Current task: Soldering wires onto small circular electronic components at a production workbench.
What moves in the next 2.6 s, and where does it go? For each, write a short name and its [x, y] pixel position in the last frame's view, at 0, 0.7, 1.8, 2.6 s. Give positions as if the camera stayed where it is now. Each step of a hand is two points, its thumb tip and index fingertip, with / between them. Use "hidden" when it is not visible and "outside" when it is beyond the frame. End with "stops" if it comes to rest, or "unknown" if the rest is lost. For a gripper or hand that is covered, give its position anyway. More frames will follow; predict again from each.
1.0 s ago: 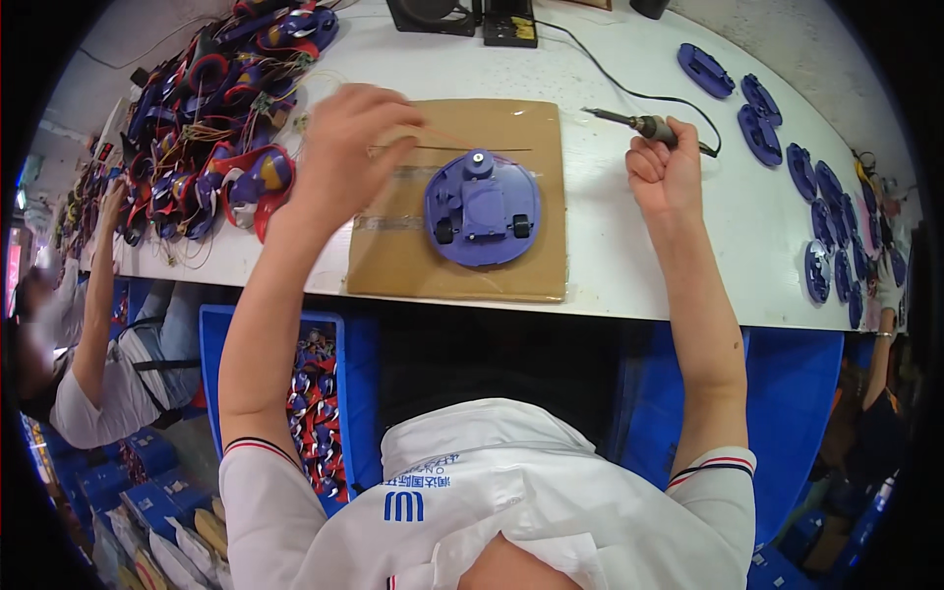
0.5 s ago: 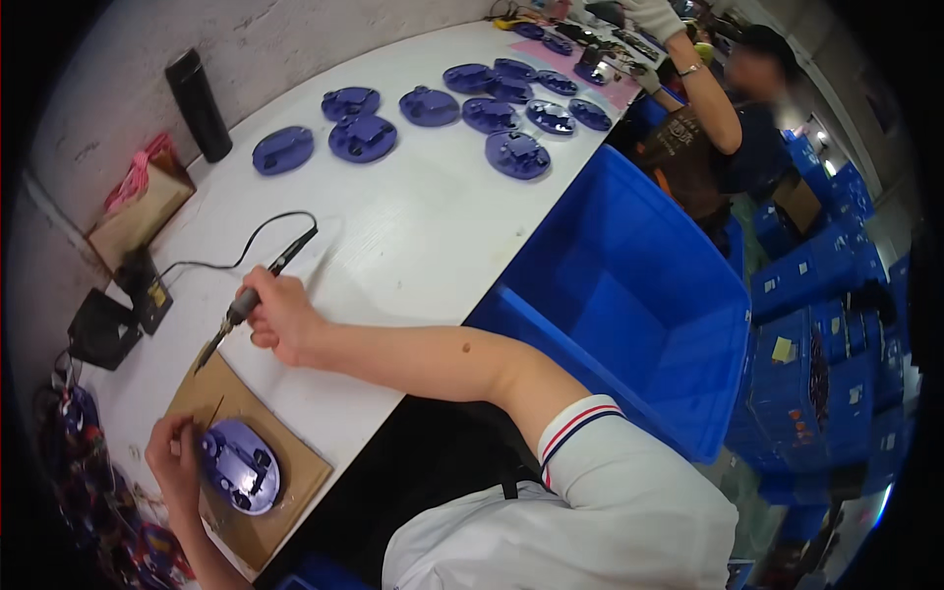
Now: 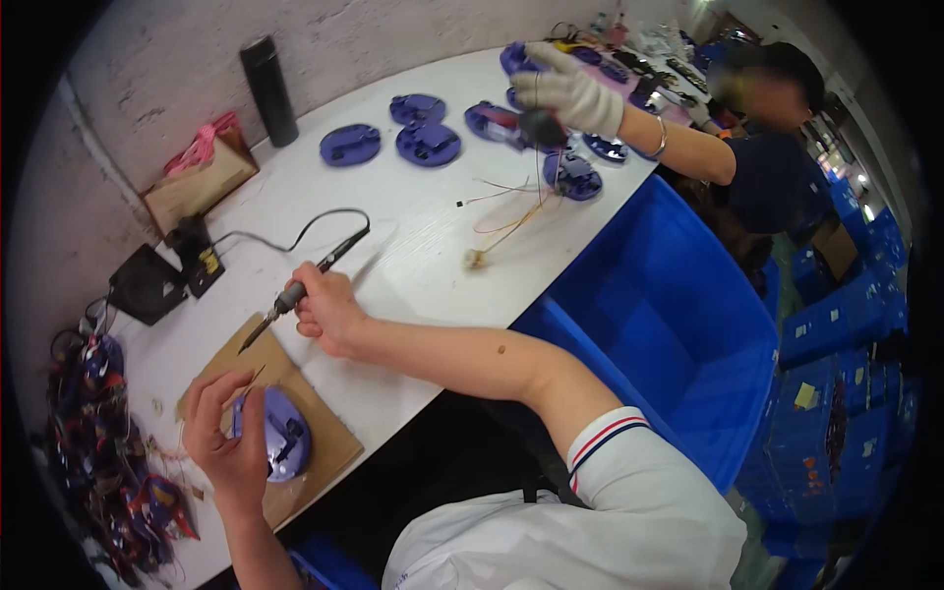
soldering iron with grey grip: [292, 295] [320, 255] [297, 363] [297, 367]
thin solder wire: [248, 385] [258, 374] [296, 474] [308, 474]
left hand: [247, 400]/[242, 383] [236, 376]/[236, 370] [282, 481]/[271, 478] [290, 477]/[293, 488]
right hand: [302, 271]/[299, 286] [323, 235]/[318, 247] [285, 331]/[283, 353] [285, 337]/[285, 357]

